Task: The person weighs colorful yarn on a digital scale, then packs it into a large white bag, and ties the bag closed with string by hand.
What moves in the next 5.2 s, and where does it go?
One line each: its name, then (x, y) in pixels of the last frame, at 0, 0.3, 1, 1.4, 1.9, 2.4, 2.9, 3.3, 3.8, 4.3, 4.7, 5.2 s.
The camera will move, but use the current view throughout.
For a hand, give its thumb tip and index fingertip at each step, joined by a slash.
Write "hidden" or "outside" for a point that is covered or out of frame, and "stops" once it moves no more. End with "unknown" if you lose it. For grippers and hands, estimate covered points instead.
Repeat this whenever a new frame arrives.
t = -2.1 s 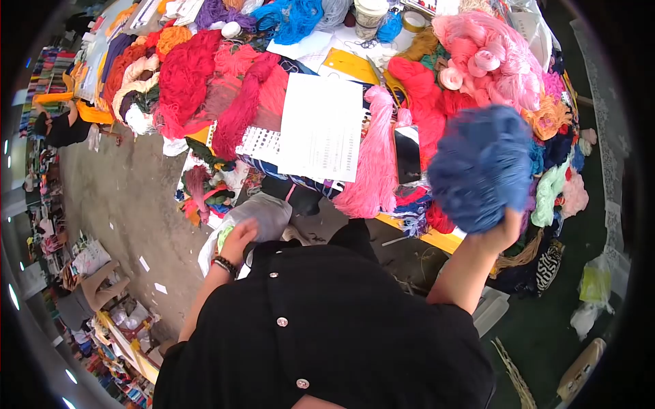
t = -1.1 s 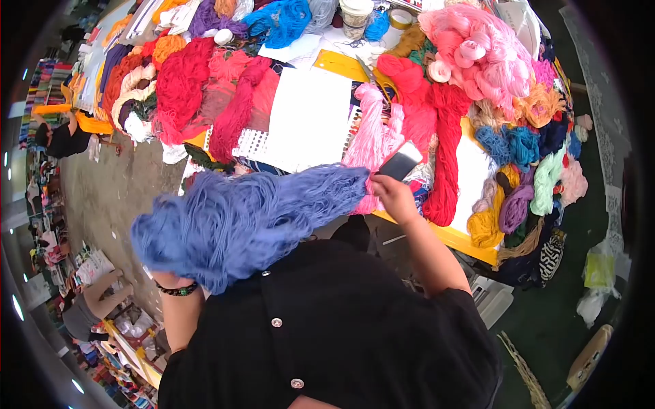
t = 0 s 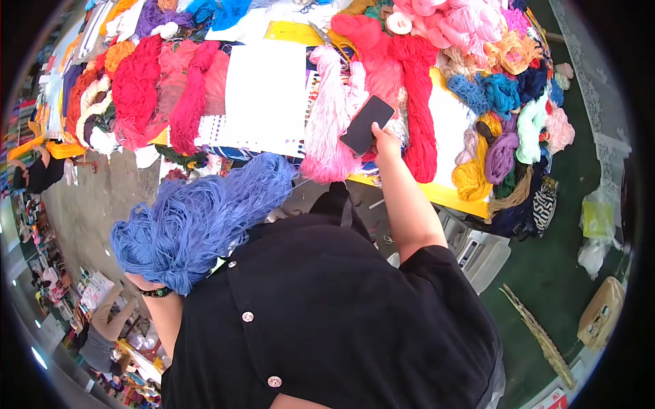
blue yarn bundle: (196, 223) (180, 225) (138, 278) (160, 255) (160, 253) (166, 244) (166, 242) (170, 241) (172, 250) (177, 257) (174, 255) (174, 248)
black smartphone: (367, 125) (402, 108) (370, 87) (358, 108) (361, 101) (378, 115) stops
light pink yarn skeins: (330, 118) (330, 118) (330, 118) (330, 118) (330, 118) (330, 118) (330, 118) (328, 110) (331, 111) (325, 119) (336, 113) (283, 137)
left hand: (119, 254)/(129, 220) (100, 285)/(100, 250) (114, 309)/(109, 275) (117, 300)/(118, 273) (120, 287)/(123, 263) (135, 274)/(135, 258) (140, 283)/(130, 261) (142, 287)/(133, 267) (150, 286)/(142, 269) (158, 296)/(147, 277) (158, 289)/(148, 269) (158, 277)/(147, 256)
right hand: (374, 123)/(373, 131) (413, 117)/(409, 117) (379, 92)/(377, 91) (374, 103)/(381, 113) (335, 117)/(382, 99) (364, 134)/(396, 110) (337, 122)/(346, 107) (336, 117)/(342, 107) (343, 73)/(358, 72) (324, 77)/(339, 76) (351, 88)/(353, 80) (309, 143)/(297, 105)

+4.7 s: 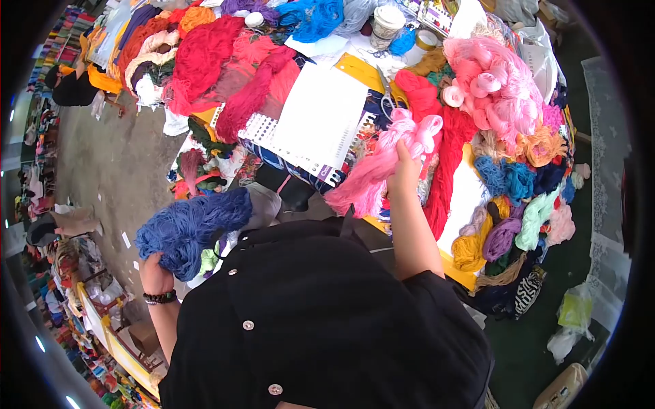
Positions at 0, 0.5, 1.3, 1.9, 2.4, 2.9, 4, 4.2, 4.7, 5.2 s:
blue yarn bundle: (188, 227) (197, 212) (199, 227) (149, 321) (145, 266) (185, 249) (235, 252) (215, 252) (216, 254) (230, 244)
light pink yarn skeins: (384, 158) (367, 160) (209, 210) (119, 241) (117, 299) (138, 259) (207, 209) (185, 211) (219, 215) (217, 212)
large white bag: (251, 213) (251, 213) (251, 213) (251, 213) (251, 213) (216, 263) (227, 234) (230, 237) (223, 228) (227, 228)
left hand: (160, 251)/(156, 229) (166, 241)/(163, 216) (181, 249)/(182, 211) (119, 381)/(102, 358) (110, 324)/(99, 299) (190, 278)/(183, 285) (184, 266)/(190, 267) (184, 268)/(186, 270) (233, 234)/(233, 222) (225, 234)/(224, 222)
right hand: (401, 141)/(404, 135) (374, 176)/(369, 142) (225, 263)/(197, 202) (126, 251)/(120, 236) (134, 316)/(105, 294) (162, 268)/(143, 254) (202, 237)/(201, 233) (195, 235)/(189, 231) (215, 196)/(219, 196) (231, 197)/(233, 189)

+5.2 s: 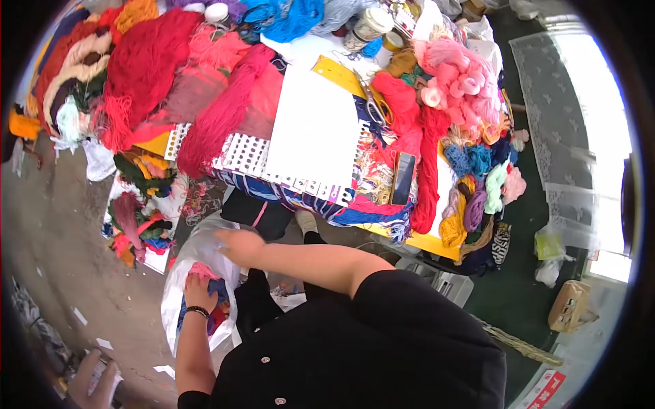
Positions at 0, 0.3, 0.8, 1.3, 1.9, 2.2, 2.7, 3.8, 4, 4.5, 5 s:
blue yarn bundle: (210, 299) (202, 300) (193, 316) stops
crimson yarn skein: (225, 107) (225, 107) (225, 107) (235, 82) (226, 81) (169, 147) (209, 330) (188, 328) (192, 323) (212, 295) (214, 289)
left hand: (215, 294)/(208, 279) (218, 302)/(208, 290) (221, 295)/(210, 286) (245, 99)/(222, 78) (232, 64)/(220, 62) (196, 147)/(192, 120) (167, 381)/(140, 329) (203, 347)/(202, 343) (203, 350)/(199, 347) (206, 313)/(198, 307) (227, 285)/(221, 278)
right hand: (223, 251)/(220, 238) (293, 231)/(290, 227) (340, 200)/(335, 195) (357, 203)/(352, 199) (364, 203)/(358, 199) (348, 207)/(345, 165) (294, 303)/(281, 288) (203, 299)/(190, 287) (219, 279)/(213, 270) (365, 226)/(365, 215) (429, 206)/(444, 197)

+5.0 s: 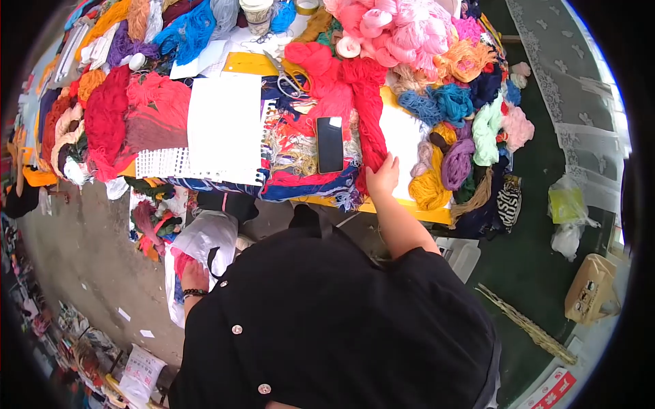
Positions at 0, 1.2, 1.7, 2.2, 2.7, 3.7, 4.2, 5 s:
crimson yarn skein: (184, 266) (192, 279) stops
long red yarn skein: (370, 123) hidden (45, 153) (45, 153) (45, 153) (45, 153) (45, 153) hidden
thick red yarn bundle: (106, 115) (106, 115) (106, 115) (108, 110) (84, 82) (65, 110) (74, 103) (74, 103)
left hand: (189, 262)/(190, 257) (211, 318)/(214, 314) (225, 320)/(225, 316) (253, 331)/(253, 329) (227, 326)/(227, 323) (237, 325)/(237, 322) (219, 314)/(219, 311) (177, 328)/(173, 315)

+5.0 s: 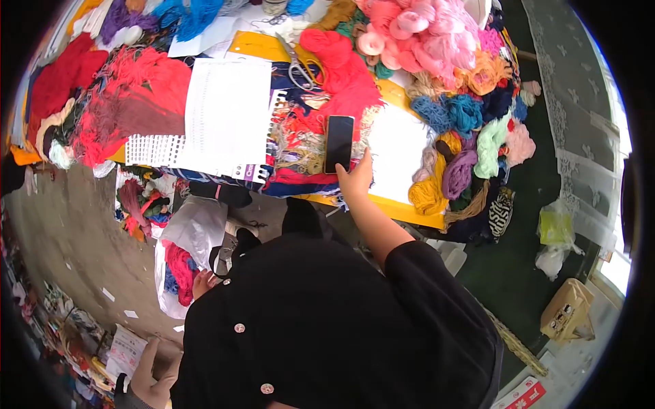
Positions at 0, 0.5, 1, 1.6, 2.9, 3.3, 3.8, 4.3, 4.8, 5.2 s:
blue yarn bundle: (170, 281) (170, 281) (170, 281) (170, 281) (170, 281) (170, 281) (170, 281) (143, 287) stops
large white bag: (187, 256) (187, 256) (187, 256) (187, 256) (187, 256) (195, 252) (196, 251) (167, 246) (166, 249) (175, 246)
crimson yarn skein: (180, 268) (180, 268) (180, 268) (180, 268) (180, 268) (180, 268) (180, 268) (145, 268) stops
left hand: (180, 337)/(173, 322) (181, 234)/(185, 217) unknown
right hand: (340, 166)/(368, 149) (373, 183)/(395, 174) (362, 202)/(384, 188) (346, 221)/(364, 204) (203, 225)/(206, 216) (172, 258)/(180, 234) (163, 247)/(173, 250) (122, 237)/(129, 240) (121, 238)/(131, 235) (133, 249)/(146, 244)

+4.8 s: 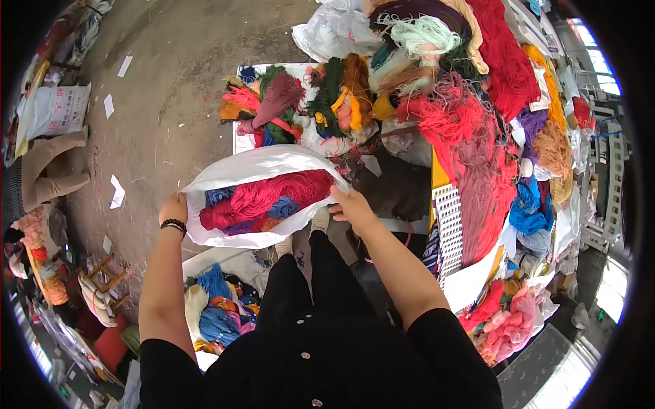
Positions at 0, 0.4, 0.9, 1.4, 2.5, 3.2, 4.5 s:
beige string: hidden hidden hidden hidden outside outside (317, 278)
left hand: (183, 191)/(178, 197) (185, 200)/(180, 202) (220, 234)/(213, 209) (255, 249)/(259, 233) (386, 400)/(386, 392) outside (284, 290)/(285, 277)
right hand: (334, 188)/(331, 194) (329, 219)/(329, 226) (359, 287)/(355, 286) (367, 383)/(363, 381) outside outside (313, 281)/(309, 275)

